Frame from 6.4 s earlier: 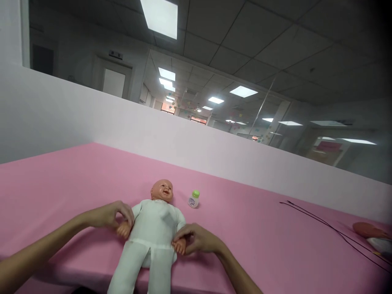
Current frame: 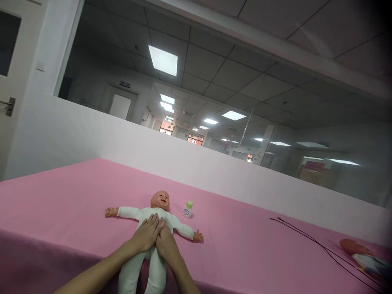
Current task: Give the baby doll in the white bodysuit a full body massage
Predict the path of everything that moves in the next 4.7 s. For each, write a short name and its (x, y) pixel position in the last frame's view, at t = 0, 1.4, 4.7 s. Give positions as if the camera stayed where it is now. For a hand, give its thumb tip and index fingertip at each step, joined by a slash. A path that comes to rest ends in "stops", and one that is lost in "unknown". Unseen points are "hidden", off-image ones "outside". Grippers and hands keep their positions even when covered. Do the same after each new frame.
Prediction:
left hand: (159, 232)/(161, 222) (150, 235)/(150, 222) (128, 243)/(130, 239)
right hand: (155, 233)/(157, 218) (158, 239)/(163, 227) (177, 210)/(175, 215)

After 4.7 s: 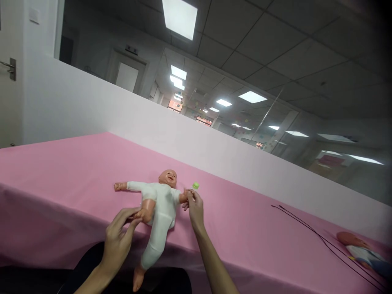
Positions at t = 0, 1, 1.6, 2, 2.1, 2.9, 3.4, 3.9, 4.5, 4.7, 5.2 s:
right hand: (187, 190)/(184, 194) (194, 201)/(196, 195) (172, 197)/(172, 190) (169, 206)/(172, 200) (166, 203)/(168, 197) (168, 201)/(169, 194) (167, 209)/(167, 200) (171, 208)/(172, 199) (171, 203)/(174, 197) (171, 204)/(174, 197) (169, 218)/(173, 209)

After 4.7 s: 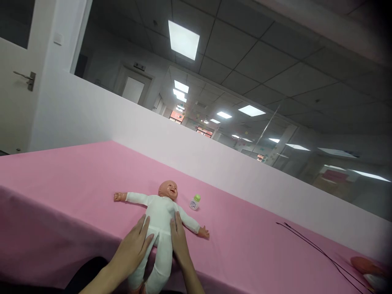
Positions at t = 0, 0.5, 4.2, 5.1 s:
left hand: (150, 234)/(149, 217) (149, 253)/(153, 229) (128, 269)/(125, 263) unknown
right hand: (172, 217)/(175, 210) (170, 233)/(174, 223) (209, 207)/(204, 213) (205, 205)/(203, 211)

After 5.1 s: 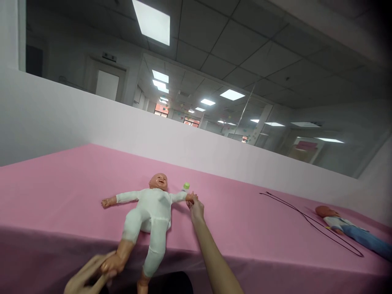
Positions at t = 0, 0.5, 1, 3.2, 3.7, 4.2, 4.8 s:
right hand: (192, 190)/(191, 196) (182, 187)/(182, 192) (184, 186)/(183, 190) (150, 284)/(146, 282) unknown

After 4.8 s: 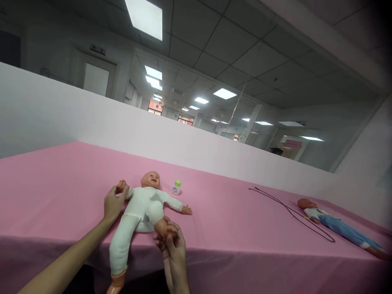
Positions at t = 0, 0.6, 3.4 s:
left hand: (128, 186)/(126, 187) (138, 193)/(137, 193) (139, 177)/(136, 171)
right hand: (167, 232)/(165, 224) (148, 211)/(151, 202) unknown

